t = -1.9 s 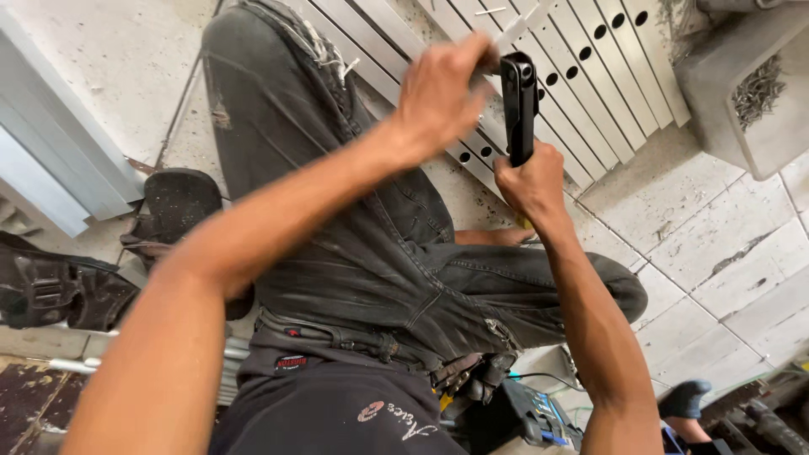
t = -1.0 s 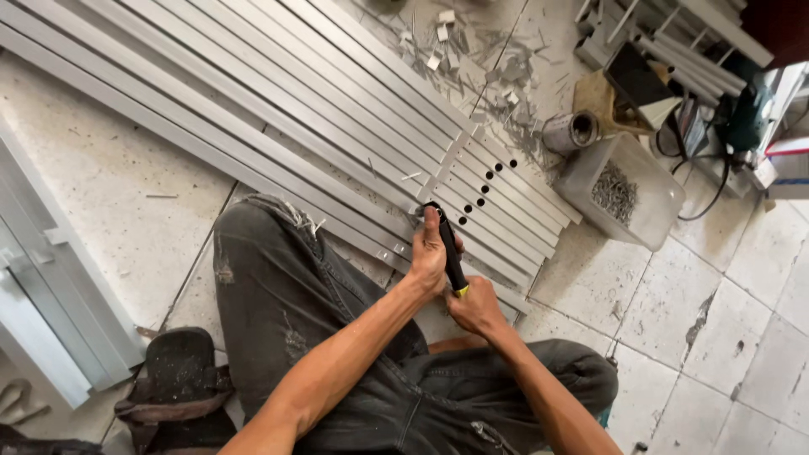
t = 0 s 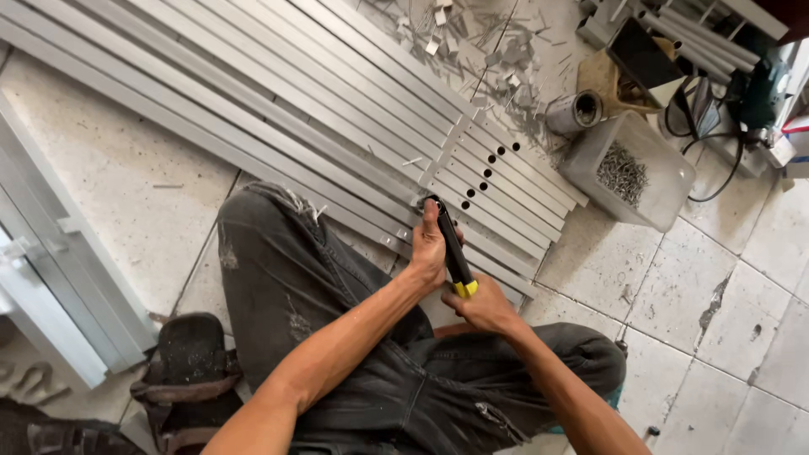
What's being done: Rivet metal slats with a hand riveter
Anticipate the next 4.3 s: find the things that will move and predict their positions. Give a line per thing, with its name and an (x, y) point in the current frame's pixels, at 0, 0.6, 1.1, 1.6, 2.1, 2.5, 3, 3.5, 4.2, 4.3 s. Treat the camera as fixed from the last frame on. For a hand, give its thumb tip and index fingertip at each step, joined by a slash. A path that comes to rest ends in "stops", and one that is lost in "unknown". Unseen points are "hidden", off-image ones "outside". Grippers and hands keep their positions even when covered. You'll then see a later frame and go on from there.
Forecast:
black hand riveter with yellow grips: (454, 253) (459, 262) (485, 279) (443, 314) (447, 295) (406, 293) (397, 323) (530, 326) (480, 236) (475, 232)
small silver blind rivet: hidden hidden hidden hidden hidden (494, 353) (514, 291) (529, 247) (447, 184) hidden
left hand: (428, 202)/(454, 230) (481, 218)/(478, 235) (498, 295)/(491, 287) (468, 336)/(445, 328) (452, 322)/(439, 303) (421, 302)/(421, 293) (434, 326)/(421, 303) (452, 245)/(455, 236) (414, 175)/(419, 184) (422, 168)/(418, 187)
right hand: (444, 298)/(457, 300) (437, 301)/(448, 315) (607, 173)/(608, 169) (605, 169)/(607, 166) (647, 204)/(641, 197) (506, 368)/(502, 352) (473, 365)/(481, 329) (487, 328)/(491, 297) (465, 240)/(474, 236) (461, 234)/(469, 230)

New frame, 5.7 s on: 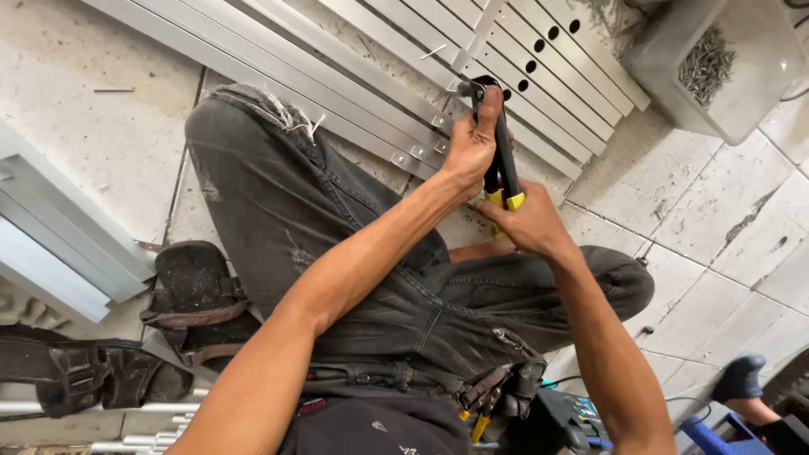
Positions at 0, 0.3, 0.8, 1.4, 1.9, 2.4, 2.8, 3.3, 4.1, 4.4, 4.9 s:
black hand riveter with yellow grips: (501, 152) (498, 147) (498, 148) (488, 153) (490, 156) (503, 169) (618, 162) (514, 203) (467, 278) (466, 281) (516, 291)
aluminium slat with hole: (386, 38) (386, 38) (375, 19) outside outside outside stops
left hand: (496, 86)/(503, 126) (498, 89)/(503, 123) (490, 88)/(507, 128) (474, 95)/(495, 132) (470, 97)/(497, 122) (515, 119)/(530, 142) (625, 195)/(600, 181) (528, 231)/(503, 218) (460, 265)/(449, 242) (461, 271)/(449, 247) (553, 336)/(565, 286)
right hand: (479, 201)/(499, 203) (484, 196)/(503, 205) (481, 194)/(493, 200) (475, 196)/(488, 205) (474, 208)/(490, 200) (478, 211)/(487, 231) (715, 90)/(700, 115) unknown

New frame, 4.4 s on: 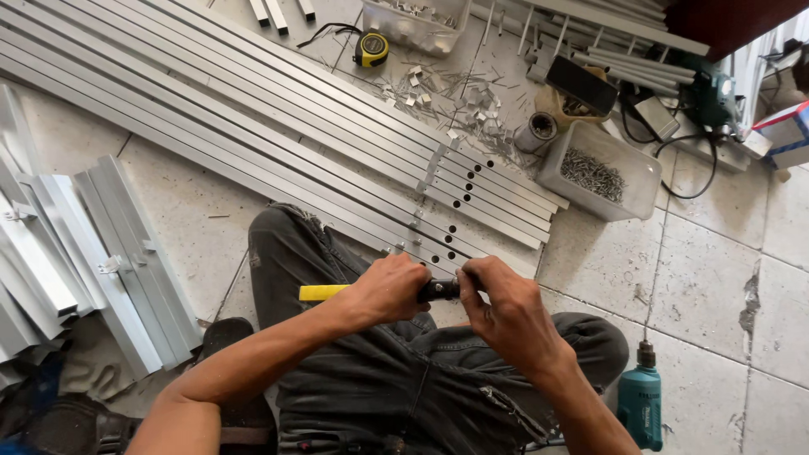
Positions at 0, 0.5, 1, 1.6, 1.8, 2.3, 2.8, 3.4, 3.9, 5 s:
black hand riveter with yellow grips: (417, 291) (457, 297) (489, 239) (454, 217) (448, 216) (451, 213) (457, 206) (461, 222) (462, 225) (460, 245)
aluminium slat with hole: (255, 107) (255, 107) (255, 107) (255, 107) (255, 107) (255, 107) (255, 107) (342, 124) (288, 101) (267, 133)
small silver blind rivet: hidden (439, 235) (460, 186) (425, 181) hidden hidden hidden hidden hidden hidden
left hand: (426, 306)/(414, 290) (471, 297)/(478, 272) (413, 194)/(417, 183) (421, 182)/(416, 197) (407, 185)/(421, 186) (408, 185)/(422, 184) (434, 170)/(450, 203) (434, 179)/(453, 203) (437, 180)/(463, 204) (438, 195)/(462, 215)
right hand: (460, 278)/(459, 279) (424, 320)/(429, 298) (465, 253)/(467, 245) (445, 218)/(453, 221) (439, 216)/(450, 223) (444, 218)/(455, 216) (450, 210)/(455, 176) (460, 247)/(478, 258) (459, 261)/(477, 269) (457, 286)/(467, 286)

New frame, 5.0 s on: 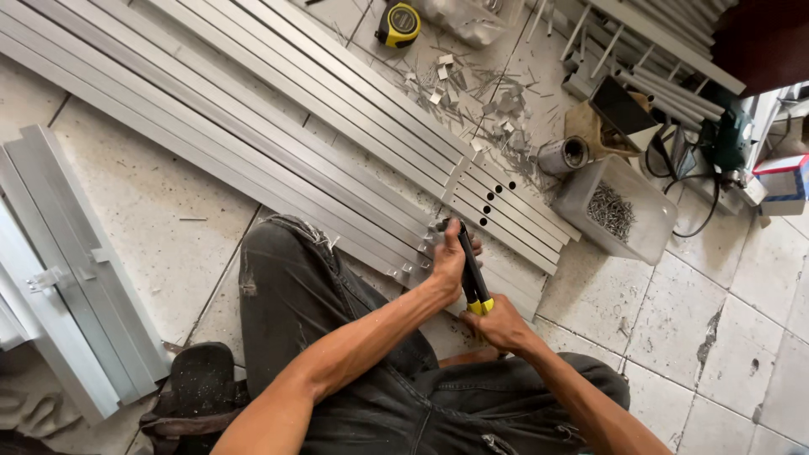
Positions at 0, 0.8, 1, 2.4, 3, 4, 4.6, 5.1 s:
black hand riveter with yellow grips: (470, 272) (496, 275) (484, 339) (430, 328) (420, 358) (515, 257) (489, 236) (488, 229)
aluminium slat with hole: (265, 126) (371, 166) stops
small silver blind rivet: hidden hidden hidden (544, 383) hidden (484, 202) hidden hidden
left hand: (455, 216)/(474, 238) (508, 292)/(498, 286) (496, 361)/(476, 353) (441, 345)/(438, 329) (438, 361)/(430, 333) (431, 193)/(440, 192) (432, 190)/(448, 191) unknown
right hand: (462, 315)/(471, 314) (601, 201)/(595, 197) (586, 207)/(593, 206) (540, 398)/(550, 374) (487, 392)/(493, 362) (491, 268)/(505, 254) (482, 243)/(492, 226) (484, 235)/(488, 213)

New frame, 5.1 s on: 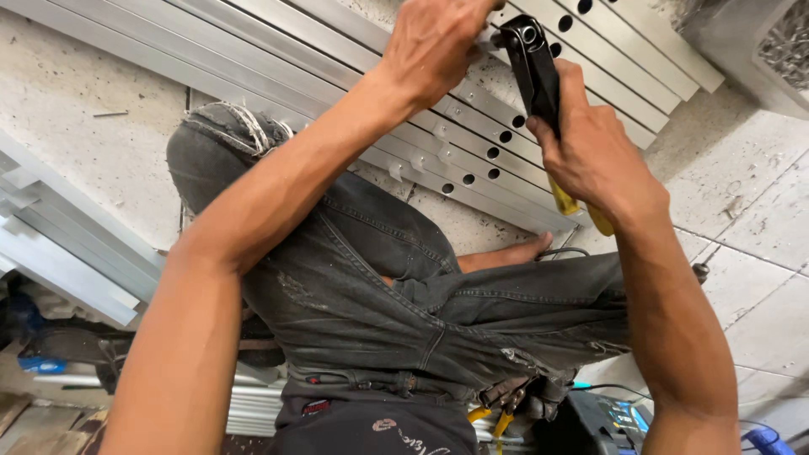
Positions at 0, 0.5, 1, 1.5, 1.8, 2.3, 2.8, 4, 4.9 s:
black hand riveter with yellow grips: (544, 107) (542, 139) (558, 148) (548, 141) (545, 149) (545, 147) (553, 118) (505, 262) (442, 321)
aluminium slat with hole: (487, 35) (414, 31) (407, 33) (362, 7) outside outside outside stops
right hand: (534, 122)/(551, 74) (528, 163)/(564, 71) (552, 207)/(582, 208) (539, 193)/(561, 204) (528, 216)/(549, 200) (535, 224)/(566, 188) (533, 176)/(548, 191) outside (545, 402)/(537, 412)

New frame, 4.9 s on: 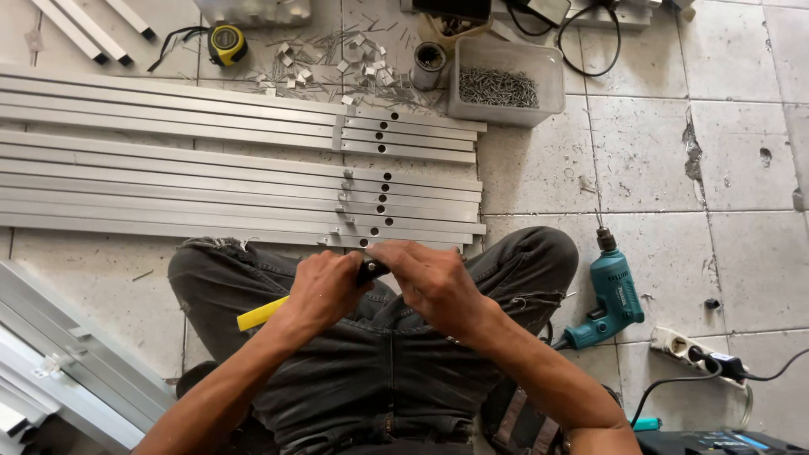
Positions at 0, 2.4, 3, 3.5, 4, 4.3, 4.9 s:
black hand riveter with yellow grips: (339, 281) (378, 159) (367, 151) (390, 158) stops
aluminium slat with hole: (180, 126) (180, 126) (180, 126) (283, 139) stops
left hand: (366, 283)/(354, 275) (331, 163)/(338, 159) (340, 128)/(370, 148) (345, 127)/(381, 140) (347, 127)/(381, 145) stops
right hand: (384, 261)/(362, 251) (374, 167)/(382, 158) (370, 156)/(367, 127) (407, 197)/(421, 193) (405, 201)/(416, 199) (408, 195)/(427, 195) (408, 201)/(422, 202)

